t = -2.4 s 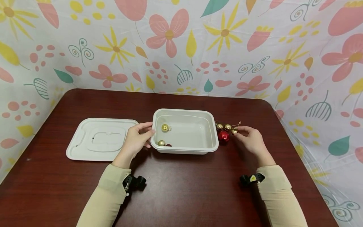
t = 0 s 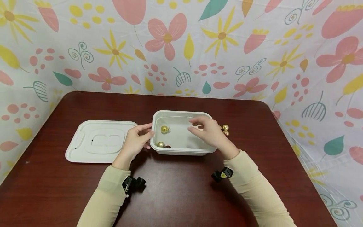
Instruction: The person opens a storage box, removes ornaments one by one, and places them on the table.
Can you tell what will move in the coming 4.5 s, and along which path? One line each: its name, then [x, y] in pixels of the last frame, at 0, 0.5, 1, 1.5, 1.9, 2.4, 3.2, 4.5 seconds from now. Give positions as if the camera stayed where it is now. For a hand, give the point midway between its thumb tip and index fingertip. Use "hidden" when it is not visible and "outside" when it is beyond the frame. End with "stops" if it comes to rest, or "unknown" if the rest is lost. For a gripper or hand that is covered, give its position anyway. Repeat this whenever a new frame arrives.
small gold ball ornament: [161, 145] [161, 145] [161, 145] [160, 144] [161, 143] [165, 139] [193, 127] [234, 131]
right hand: [194, 125] [176, 133] [167, 141] [166, 144] [166, 144] [170, 140] [198, 127] [239, 129]

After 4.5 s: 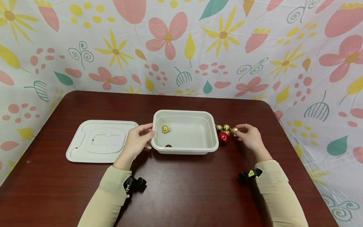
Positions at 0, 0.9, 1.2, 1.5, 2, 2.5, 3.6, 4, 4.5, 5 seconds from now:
right hand: [241, 129] [240, 128] [239, 125] [234, 122] [219, 119] [195, 120] [171, 128] [171, 130] [172, 132] [177, 130]

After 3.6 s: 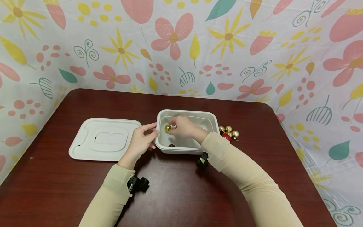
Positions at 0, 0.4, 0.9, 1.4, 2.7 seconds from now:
shiny gold ball ornament: [168, 128] [169, 129] [170, 132] [175, 129] [223, 122]
right hand: [174, 128] [174, 130] [175, 132] [180, 130] [229, 122]

